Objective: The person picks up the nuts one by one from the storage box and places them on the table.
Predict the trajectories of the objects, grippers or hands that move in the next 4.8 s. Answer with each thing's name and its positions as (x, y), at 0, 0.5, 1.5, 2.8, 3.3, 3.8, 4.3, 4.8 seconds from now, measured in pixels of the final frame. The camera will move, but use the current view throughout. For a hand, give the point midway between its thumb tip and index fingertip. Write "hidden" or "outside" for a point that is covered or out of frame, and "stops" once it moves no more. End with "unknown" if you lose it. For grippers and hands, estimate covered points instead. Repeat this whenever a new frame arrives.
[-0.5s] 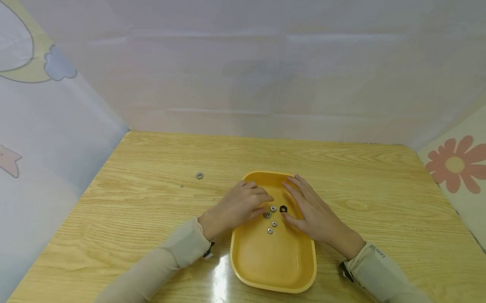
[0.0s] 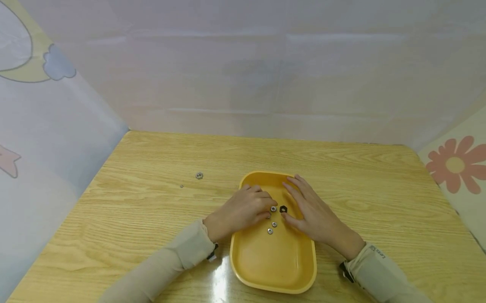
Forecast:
large silver hex nut: (268, 215) (268, 214) (267, 215) (269, 212) (270, 208) (264, 201) (252, 189) (234, 176)
left hand: (279, 212) (278, 217) (275, 219) (276, 216) (278, 213) (273, 205) (260, 192) (241, 178)

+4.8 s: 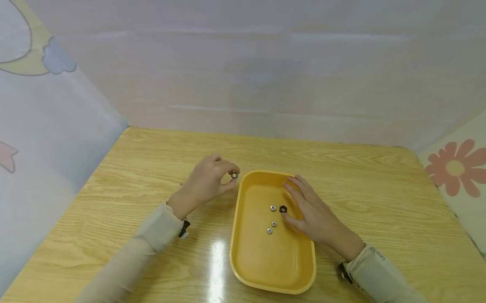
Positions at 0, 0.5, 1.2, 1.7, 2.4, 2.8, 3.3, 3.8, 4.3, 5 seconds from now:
large silver hex nut: (234, 175) (218, 168) (202, 162) (194, 160) (187, 160) (185, 163) (185, 165) stops
left hand: (241, 177) (225, 170) (208, 164) (200, 162) (193, 162) (191, 165) (191, 167) (191, 166) (195, 165) (208, 165)

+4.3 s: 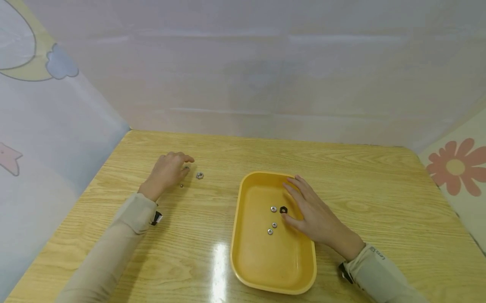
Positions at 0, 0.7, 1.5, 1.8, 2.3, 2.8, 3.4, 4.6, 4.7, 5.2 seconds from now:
left hand: (195, 166) (208, 166) (223, 171) (229, 173) (246, 181) (259, 187) (271, 196) (283, 208) stops

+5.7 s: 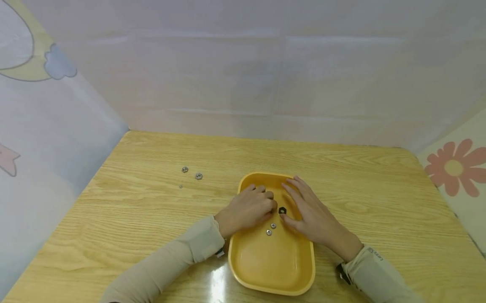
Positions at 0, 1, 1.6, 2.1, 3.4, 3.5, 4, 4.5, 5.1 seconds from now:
medium silver hex nut: hidden (272, 203) (258, 180) (253, 168) (244, 165) stops
left hand: (279, 213) (278, 207) (266, 184) (260, 171) (250, 166) (250, 167) (250, 168) (248, 166) (252, 168)

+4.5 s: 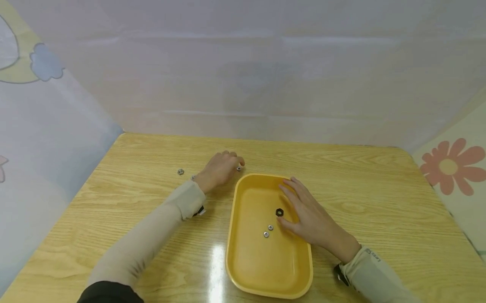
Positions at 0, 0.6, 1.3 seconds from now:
left hand: (244, 167) (248, 169) (255, 179)

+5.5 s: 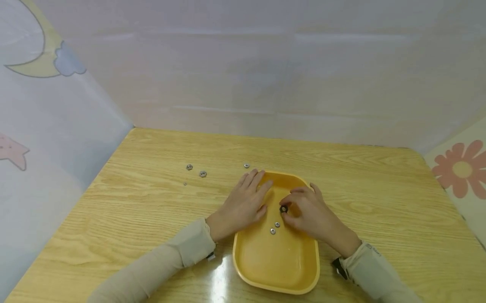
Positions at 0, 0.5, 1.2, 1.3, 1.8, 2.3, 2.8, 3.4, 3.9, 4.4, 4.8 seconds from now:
black hex nut: (284, 209) (290, 199) (320, 183) (325, 181) (333, 180) (336, 183) (339, 188) stops
right hand: (288, 212) (294, 202) (324, 186) (329, 184) (337, 183) (341, 185) (342, 190) (345, 192) (343, 191) (339, 189) (332, 190)

